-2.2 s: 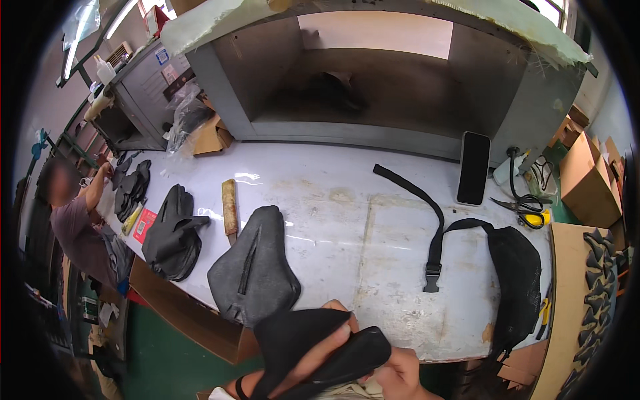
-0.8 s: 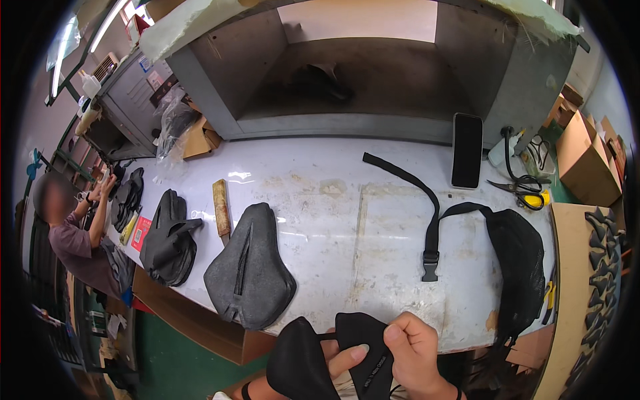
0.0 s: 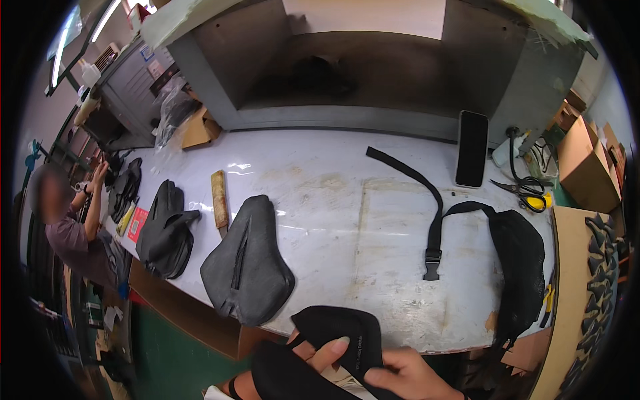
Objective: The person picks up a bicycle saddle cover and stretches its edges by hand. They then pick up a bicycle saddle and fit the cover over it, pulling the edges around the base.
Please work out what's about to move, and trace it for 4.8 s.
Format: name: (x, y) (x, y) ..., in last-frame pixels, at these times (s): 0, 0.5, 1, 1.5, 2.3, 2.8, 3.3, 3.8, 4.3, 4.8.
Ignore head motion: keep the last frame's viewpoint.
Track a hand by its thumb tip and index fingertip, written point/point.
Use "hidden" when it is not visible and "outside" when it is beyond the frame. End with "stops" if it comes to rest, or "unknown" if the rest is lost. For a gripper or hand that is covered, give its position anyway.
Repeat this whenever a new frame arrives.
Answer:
black split bicycle saddle with cover: (322, 360) (332, 347) (289, 301) (305, 292) (362, 375) (360, 373) (365, 371) (357, 360) (402, 72) (417, 79)
left hand: (303, 399)/(320, 377) (340, 380)/(374, 359) (349, 337)/(334, 297) (342, 332)/(348, 310) (363, 333)/(362, 348) (371, 337)/(379, 334) (374, 327)/(382, 340) (358, 316)/(364, 301) (332, 315)/(328, 309) (335, 314)/(330, 307)
right hand: (368, 369)/(357, 369) (391, 371)/(371, 380) (374, 362)/(383, 343) (375, 359)/(403, 332) (380, 336)/(397, 315) (410, 329)/(403, 329) (398, 331)/(397, 344) (371, 347)/(372, 340) (407, 110)/(404, 94) (354, 113)/(350, 88)

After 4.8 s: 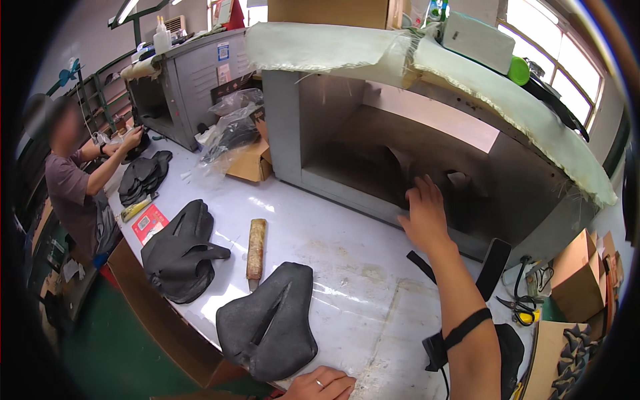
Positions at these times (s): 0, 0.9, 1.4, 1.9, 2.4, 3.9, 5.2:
black split bicycle saddle with cover: (394, 170) outside outside outside outside outside hidden
left hand: (350, 387)/(350, 382) outside outside outside outside/(371, 399) outside/(380, 397) outside
right hand: (406, 214)/(412, 192) (381, 399)/outside (385, 398)/outside outside outside outside outside/(412, 392)

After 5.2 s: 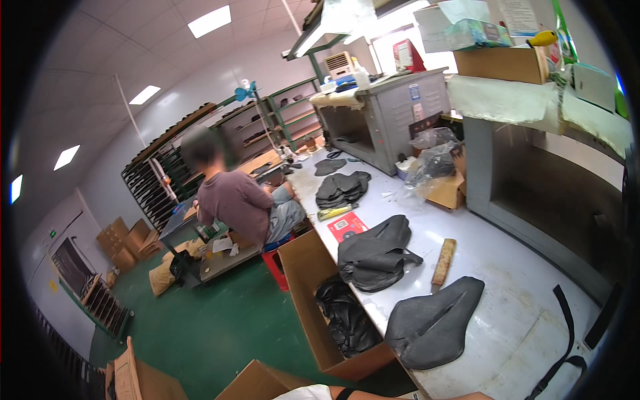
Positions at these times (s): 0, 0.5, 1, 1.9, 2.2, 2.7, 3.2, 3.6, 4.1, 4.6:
left hand: outside outside outside outside (484, 373)/(479, 374) outside (479, 387)/(479, 395) outside (473, 386)/outside (477, 386)/outside
right hand: outside outside outside outside/(499, 390) outside/(491, 393) outside/(504, 395) outside/(512, 391) outside/(513, 390) outside outside

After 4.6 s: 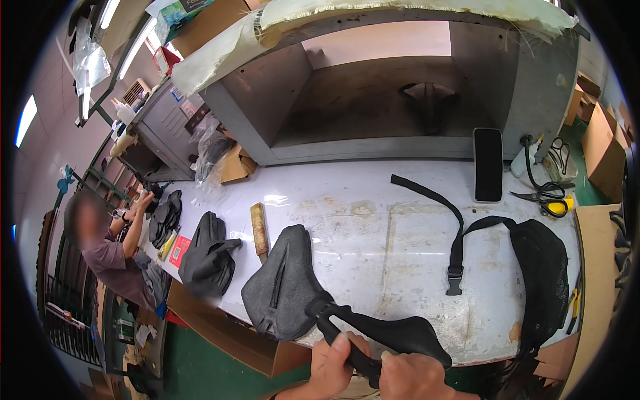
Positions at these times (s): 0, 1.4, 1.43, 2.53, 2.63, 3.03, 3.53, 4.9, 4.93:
black split bicycle saddle with cover: (375, 342) (362, 343) (359, 345) (344, 354) (345, 355) (348, 370) (352, 364) (352, 361) (349, 360)
left hand: (347, 334)/(361, 354) (385, 380)/(389, 372) (385, 380)/(389, 372) (351, 361)/(364, 342) (364, 341)/(374, 333) (354, 368)/(358, 368) (344, 365)/(349, 362) (374, 343)/(382, 346) (376, 343)/(384, 347)
right hand: (387, 369)/(386, 348) (380, 372)/(369, 352) (381, 371)/(370, 350) (390, 359)/(400, 343) (389, 360)/(399, 348) (402, 352)/(406, 369) (405, 336)/(394, 344) (402, 345)/(393, 362) (402, 343)/(391, 359)

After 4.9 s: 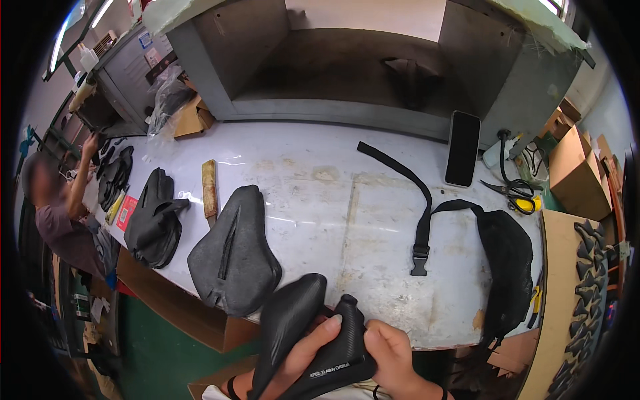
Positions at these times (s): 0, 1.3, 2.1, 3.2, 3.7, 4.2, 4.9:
black split bicycle saddle with cover: (310, 343) (329, 316) (375, 339) (347, 355) (348, 346) (358, 335) (367, 331)
left hand: (340, 324)/(347, 329) (298, 303)/(296, 308) (344, 348)/(334, 343) (331, 331)/(329, 343) (334, 323)/(325, 336) (339, 319)/(339, 337) (375, 342)/(363, 327)
right hand: (368, 326)/(356, 343) (334, 373)/(344, 329) (348, 358)/(366, 324) (362, 348)/(373, 302) (355, 347)/(385, 289) (373, 326)/(404, 274) (392, 305)/(398, 275)

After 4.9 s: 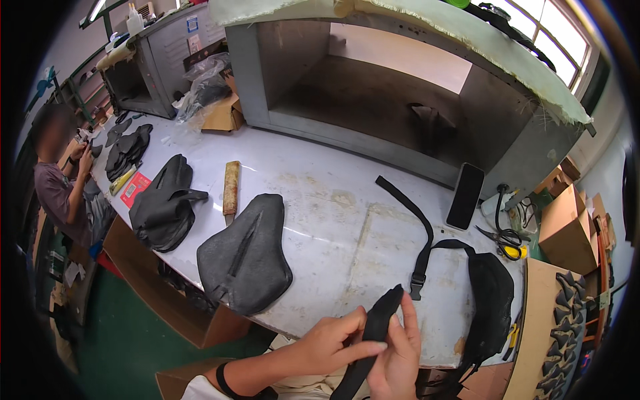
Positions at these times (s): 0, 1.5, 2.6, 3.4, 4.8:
black split bicycle saddle with cover: (370, 338) (231, 288) (246, 312) hidden hidden
left hand: (378, 347)/(366, 334) (287, 315)/(295, 320) (284, 318)/(294, 345) (336, 338)/(335, 339) (330, 312)/(344, 312)
right hand: (395, 316)/(401, 293) (300, 365)/(297, 342) (317, 370)/(334, 340) (426, 378)/(426, 377) (497, 382)/(483, 385)

